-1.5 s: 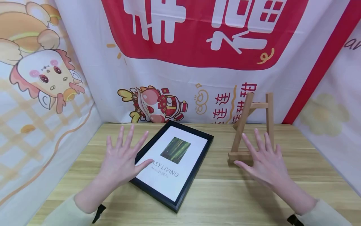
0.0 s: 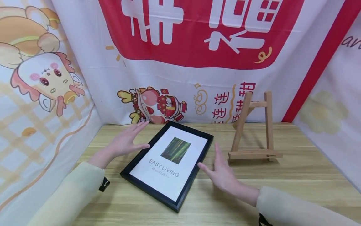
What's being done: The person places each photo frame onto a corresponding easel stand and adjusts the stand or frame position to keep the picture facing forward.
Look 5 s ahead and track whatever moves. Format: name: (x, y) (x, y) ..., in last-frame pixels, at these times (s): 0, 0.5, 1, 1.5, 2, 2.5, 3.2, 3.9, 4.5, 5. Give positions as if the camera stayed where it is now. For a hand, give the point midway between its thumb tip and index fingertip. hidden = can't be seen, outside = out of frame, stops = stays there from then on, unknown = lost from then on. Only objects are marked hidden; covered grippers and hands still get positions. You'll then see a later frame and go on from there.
black photo frame with bamboo print: (170, 161) (170, 161) (170, 161) (170, 160) (169, 161) (170, 157) (175, 140) (207, 122) (241, 104) (257, 96)
left hand: (147, 133) (148, 137) (147, 140) (149, 143) (149, 143) (147, 140) (145, 128) (169, 118) (202, 107) (219, 102)
right hand: (205, 151) (199, 159) (197, 161) (196, 161) (196, 161) (197, 157) (205, 138) (240, 115) (275, 98) (289, 90)

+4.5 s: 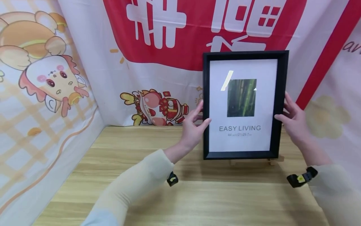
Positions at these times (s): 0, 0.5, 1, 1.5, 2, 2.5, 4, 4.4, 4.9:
black photo frame with bamboo print: (243, 107) (258, 99) (259, 106) (261, 109) (260, 109) (261, 109) (245, 110) (228, 109) (210, 109)
small wooden easel stand: (256, 161) (256, 161) (256, 161) (256, 161) (256, 161) (256, 161) (242, 159) (226, 158) (209, 157)
left hand: (204, 109) (220, 105) (224, 110) (226, 112) (225, 114) (221, 139) (209, 146) (194, 146) (178, 146)
right hand: (276, 101) (290, 93) (289, 102) (290, 105) (291, 107) (289, 134) (266, 148) (251, 147) (235, 145)

